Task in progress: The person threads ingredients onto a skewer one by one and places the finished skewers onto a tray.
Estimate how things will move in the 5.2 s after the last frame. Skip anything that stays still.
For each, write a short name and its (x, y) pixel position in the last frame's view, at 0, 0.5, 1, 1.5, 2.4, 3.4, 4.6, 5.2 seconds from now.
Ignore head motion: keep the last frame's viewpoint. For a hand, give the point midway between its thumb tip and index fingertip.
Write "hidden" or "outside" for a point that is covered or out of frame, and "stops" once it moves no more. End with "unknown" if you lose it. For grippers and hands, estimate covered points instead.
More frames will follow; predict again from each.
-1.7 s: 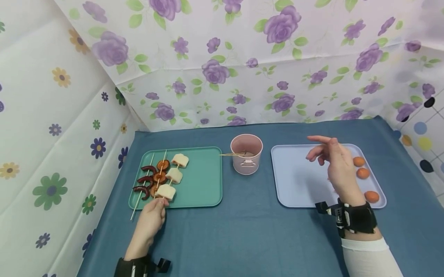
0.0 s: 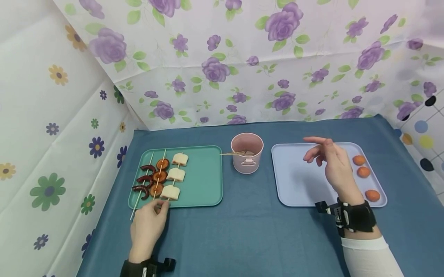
bamboo skewer: hidden hidden hidden (235, 155) (248, 156) (258, 149) (294, 138) (282, 143)
bamboo skewer: hidden hidden hidden (230, 154) (229, 152) (228, 151) (227, 145) (227, 145)
left hand: (166, 200) (161, 191) (199, 156) (221, 144) (227, 142) (231, 143) (192, 133) (239, 154)
right hand: (309, 140) (300, 143) (259, 150) (234, 157) (253, 142) (258, 144) (307, 129) (294, 134)

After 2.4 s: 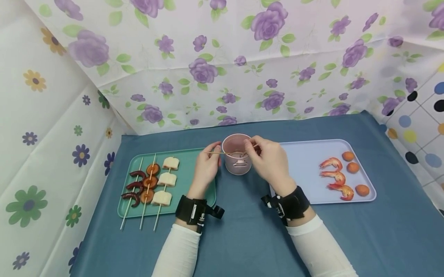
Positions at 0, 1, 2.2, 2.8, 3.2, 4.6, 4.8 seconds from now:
bamboo skewer: (239, 157) (249, 150) (283, 137) (272, 143) (267, 146) (263, 148) (264, 148)
left hand: (218, 143) (222, 144) (181, 136) (230, 155) (230, 161) stops
right hand: (243, 143) (249, 144) (296, 128) (283, 133) (277, 133) (335, 179) (341, 183)

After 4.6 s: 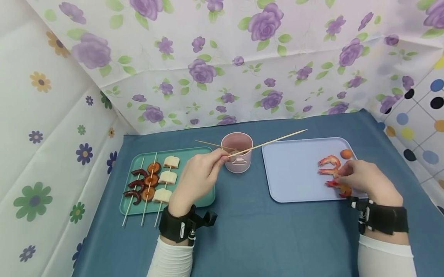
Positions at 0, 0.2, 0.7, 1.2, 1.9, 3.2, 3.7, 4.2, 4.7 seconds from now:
bamboo skewer: (260, 145) (261, 146) (258, 145) (255, 145) (253, 144) (262, 150) (262, 154) stops
red-orange shrimp: (343, 190) (343, 190) (340, 187) (339, 187) (336, 186) (308, 146) (306, 147) (303, 150) (299, 152)
right hand: (333, 177) (339, 181) (336, 185) (335, 184) (334, 184) (302, 152) (302, 152) (299, 154) (294, 154)

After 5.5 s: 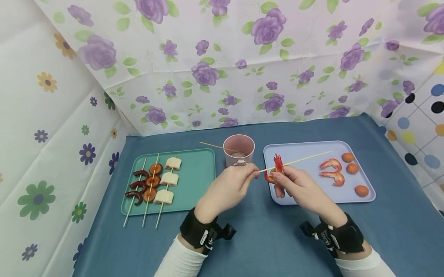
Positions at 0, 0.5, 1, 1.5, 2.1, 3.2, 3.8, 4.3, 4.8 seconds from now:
bamboo skewer: (289, 163) (289, 167) (295, 171) (289, 168) (287, 164) (277, 156) (275, 155) (273, 154) (271, 153)
red-orange shrimp: (275, 174) (274, 175) (273, 177) (269, 176) (264, 175) (257, 170) (255, 168) stops
left hand: (255, 175) (254, 175) (259, 178) (256, 177) (251, 173) (243, 168) (241, 168) (240, 166) (238, 165)
right hand: (271, 178) (266, 181) (264, 187) (262, 184) (261, 182) (310, 165) (329, 174) (328, 177) (329, 179)

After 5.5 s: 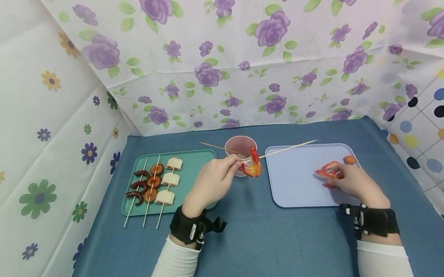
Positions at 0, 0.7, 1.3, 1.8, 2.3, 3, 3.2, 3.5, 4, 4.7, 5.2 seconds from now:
bamboo skewer: (273, 153) (272, 154) (275, 156) (279, 159) (280, 159) (279, 158) (280, 158) (279, 157) (279, 158) (283, 162) (288, 167)
red-orange shrimp: (253, 167) (253, 167) (255, 169) (258, 172) (259, 172) (258, 171) (258, 171) (259, 171) (258, 172) (263, 176) (268, 179)
pink-orange shrimp: (329, 176) (327, 164) (324, 147) (325, 148) (324, 148) (321, 149) (320, 149) (320, 148) (316, 150) (309, 156) (289, 168)
left hand: (239, 166) (239, 166) (241, 167) (242, 170) (244, 170) (244, 170) (243, 170) (243, 170) (244, 170) (249, 173) (254, 176)
right hand: (323, 178) (317, 168) (316, 153) (318, 154) (317, 154) (314, 153) (313, 152) (312, 152) (309, 154) (300, 161) (284, 177)

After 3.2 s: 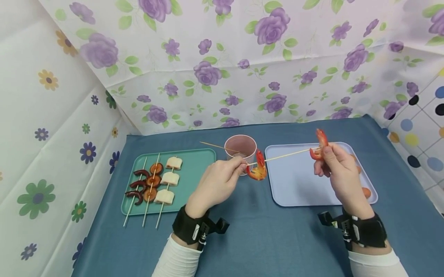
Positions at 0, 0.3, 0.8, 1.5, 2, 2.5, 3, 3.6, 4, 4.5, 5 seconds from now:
bamboo skewer: (280, 157) (279, 157) (279, 157) (283, 161) (288, 166) (288, 167) (288, 167) (287, 166) (285, 163) (280, 160) (277, 158)
red-orange shrimp: (258, 170) (258, 170) (258, 171) (263, 175) (268, 179) (268, 178) (267, 178) (265, 177) (263, 176) (259, 172) (256, 171)
pink-orange shrimp: (320, 148) (320, 147) (316, 149) (309, 155) (288, 167) (287, 168) (286, 168) (285, 168) (283, 167) (280, 163) (277, 161)
left hand: (243, 169) (243, 169) (243, 169) (249, 172) (254, 175) (256, 179) (254, 177) (252, 174) (250, 173) (245, 171) (243, 169)
right hand: (313, 151) (313, 151) (309, 153) (300, 161) (283, 176) (282, 176) (281, 176) (281, 176) (281, 175) (290, 165) (316, 151)

